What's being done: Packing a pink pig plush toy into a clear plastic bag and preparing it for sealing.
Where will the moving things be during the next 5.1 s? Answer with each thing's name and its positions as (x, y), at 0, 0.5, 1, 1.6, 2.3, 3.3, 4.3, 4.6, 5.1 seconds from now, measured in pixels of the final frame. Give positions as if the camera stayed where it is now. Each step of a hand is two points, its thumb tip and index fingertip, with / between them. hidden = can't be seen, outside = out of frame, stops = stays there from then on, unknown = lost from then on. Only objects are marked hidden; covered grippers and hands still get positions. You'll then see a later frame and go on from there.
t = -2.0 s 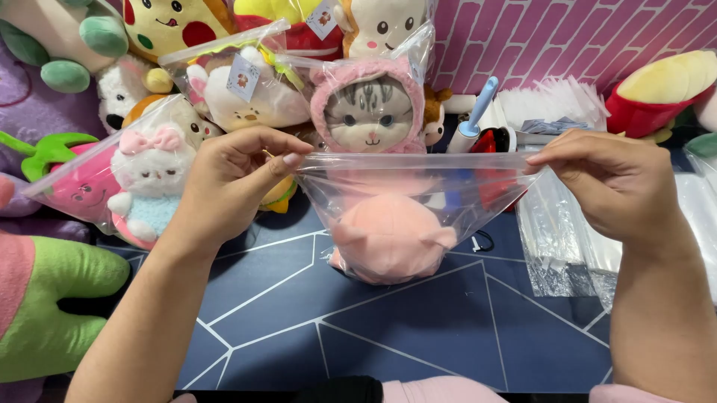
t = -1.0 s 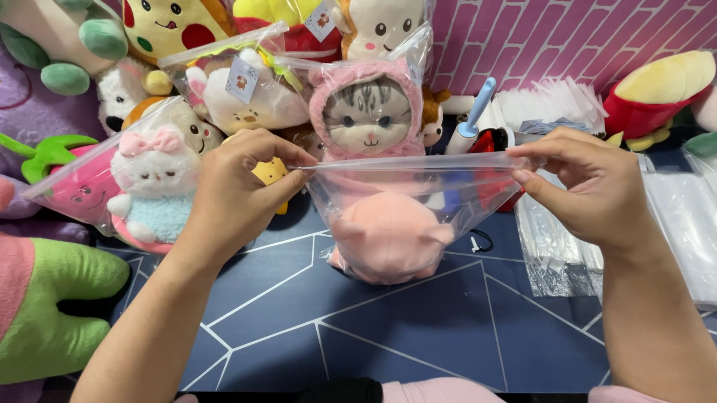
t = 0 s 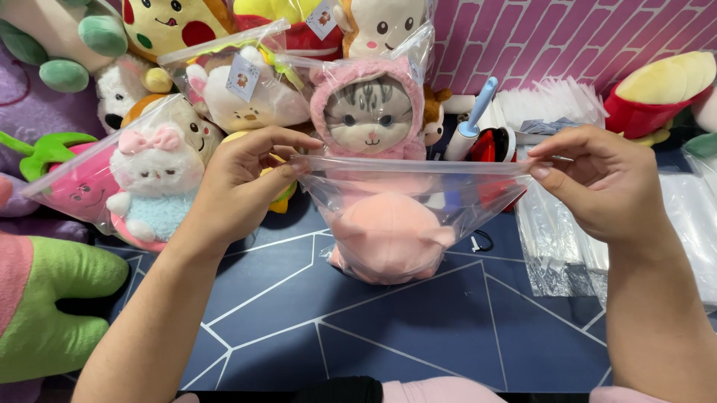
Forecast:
left hand: (307, 161)/(319, 148) (301, 153)/(312, 144) (294, 170)/(317, 172) (300, 183)/(325, 164) (319, 176)/(320, 175) (299, 181)/(321, 183) (327, 182)/(323, 186) (320, 181)/(324, 196) (316, 181)/(329, 184)
right hand: (533, 169)/(534, 153) (535, 161)/(548, 150) (544, 163)/(538, 160) (529, 180)/(522, 158) (516, 175)/(509, 166) (532, 168)/(514, 178) (513, 181)/(497, 172) (516, 175)/(499, 160) (526, 181)/(514, 173)

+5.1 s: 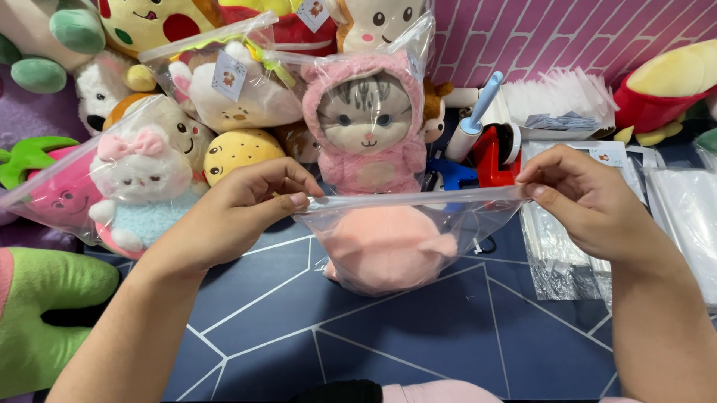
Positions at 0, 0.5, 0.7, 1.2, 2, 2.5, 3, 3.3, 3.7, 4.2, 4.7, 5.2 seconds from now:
clear plastic bag with pink pig plush: (392, 240) (391, 249) (392, 248) (395, 255) (390, 253) (390, 253) (390, 258) (390, 252) (388, 240) (384, 228) (384, 231) (378, 248)
left hand: (305, 194)/(321, 197) (300, 213)/(316, 218) (314, 211)/(325, 214) (326, 241)/(327, 241) (316, 229)/(319, 242) (298, 224)/(325, 207) (294, 236)/(309, 220) (296, 229)/(306, 224) (304, 257)/(290, 157) (349, 227)/(348, 228) (350, 236)/(349, 214) (301, 217)/(315, 220)
right hand: (532, 189)/(520, 180) (513, 192)/(493, 193) (503, 198)/(486, 197) (488, 223)/(479, 207) (501, 220)/(487, 227) (510, 220)/(486, 218) (521, 224)/(497, 214) (519, 191)/(522, 169) (528, 271)/(496, 143) (437, 216)/(436, 220) (462, 213)/(456, 204) (483, 203)/(473, 211)

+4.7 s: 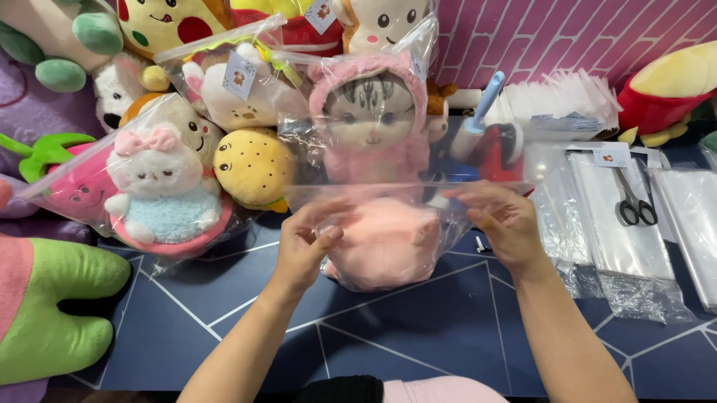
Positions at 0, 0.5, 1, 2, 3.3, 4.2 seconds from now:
clear plastic bag with pink pig plush: (387, 224) (381, 241) (378, 239) (378, 230) (379, 220) (380, 220)
left hand: (354, 228)/(353, 208) (306, 210)/(320, 213) (315, 218)/(321, 192) (301, 200)/(307, 184) (287, 174)/(289, 156) (267, 175)/(253, 146)
right hand: (463, 208)/(458, 199) (484, 197)/(475, 205) (468, 204)/(459, 193) (491, 202)/(465, 196) (511, 173)/(532, 137) (535, 159)/(544, 142)

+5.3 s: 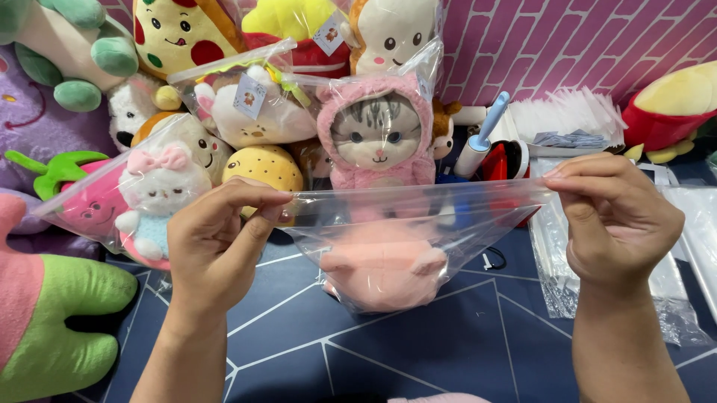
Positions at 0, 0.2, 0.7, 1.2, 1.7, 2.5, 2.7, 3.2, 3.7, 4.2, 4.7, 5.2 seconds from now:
left hand: (275, 205)/(286, 200) (278, 200)/(291, 194) (274, 199)/(282, 199) (268, 199)/(284, 192) (302, 229)/(296, 209) (284, 222)/(262, 173) (283, 218)/(280, 211) (289, 210)/(285, 203) (280, 215)/(256, 177) (270, 210)/(259, 203) (267, 213)/(250, 203) (270, 208)/(281, 200)
right hand: (563, 178)/(556, 179) (562, 185)/(552, 184) (556, 195)/(562, 191) (563, 194)/(548, 196) (530, 221)/(545, 199) (551, 205)/(570, 167) (551, 207)/(563, 189) (559, 211)/(561, 192) (560, 196)/(575, 184) (570, 204)/(576, 191) (562, 200)/(566, 191) (575, 222)/(567, 201)

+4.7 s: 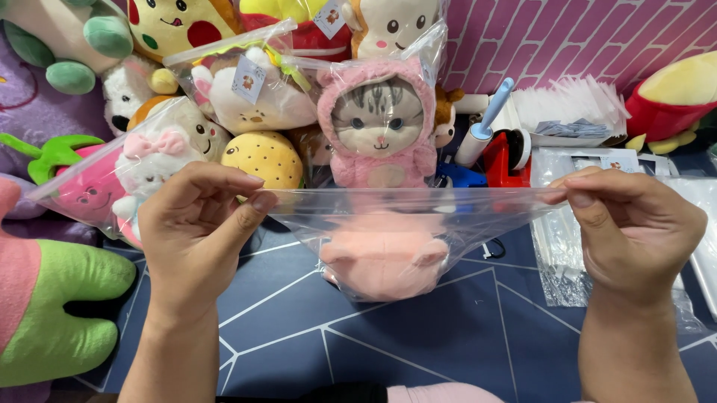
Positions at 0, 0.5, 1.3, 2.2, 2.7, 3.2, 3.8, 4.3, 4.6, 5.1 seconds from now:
left hand: (269, 197)/(251, 186) (272, 192)/(283, 185) (282, 207)/(271, 202) (294, 219)/(293, 182) (278, 197)/(289, 191) (271, 197)/(286, 189) (271, 200)/(277, 195) (265, 204)/(284, 199) (281, 224)/(283, 211) (283, 212)/(284, 207)
right hand: (569, 187)/(573, 178) (582, 209)/(574, 188) (574, 183)/(574, 185) (538, 221)/(567, 181) (561, 195)/(567, 185) (573, 205)/(575, 204) (558, 212)/(564, 208) (570, 210)/(563, 204) (530, 237)/(553, 207) (548, 222)/(555, 213)

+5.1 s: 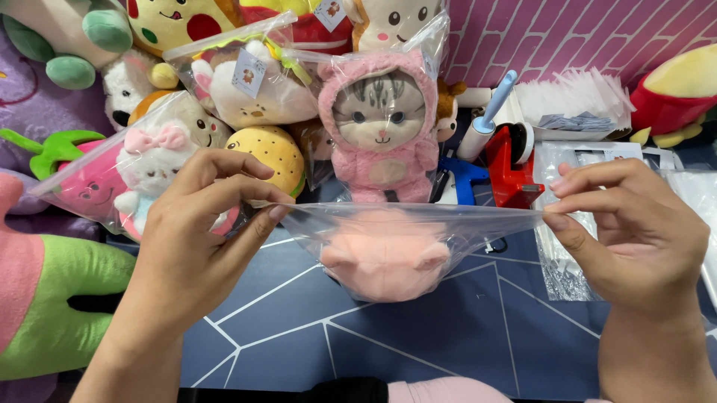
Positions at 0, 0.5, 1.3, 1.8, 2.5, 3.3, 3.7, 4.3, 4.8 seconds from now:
clear plastic bag with pink pig plush: (391, 249) (390, 239) (387, 240) (386, 245) (387, 235) (388, 234) (387, 236) (390, 245) (391, 245)
left hand: (282, 205)/(283, 200) (275, 200)/(279, 178) (270, 204)/(298, 204) (290, 216)/(291, 210) (291, 200)/(297, 197) (277, 198)/(296, 196) (303, 221)/(300, 203) (297, 209)/(303, 204) (294, 209)/(297, 183)
right hand: (549, 215)/(556, 206) (548, 194)/(555, 176) (553, 196)/(539, 190) (519, 223)/(532, 198) (520, 188)/(519, 180) (544, 187)/(532, 183) (505, 222)/(516, 179) (509, 209)/(507, 198) (515, 214)/(511, 197)

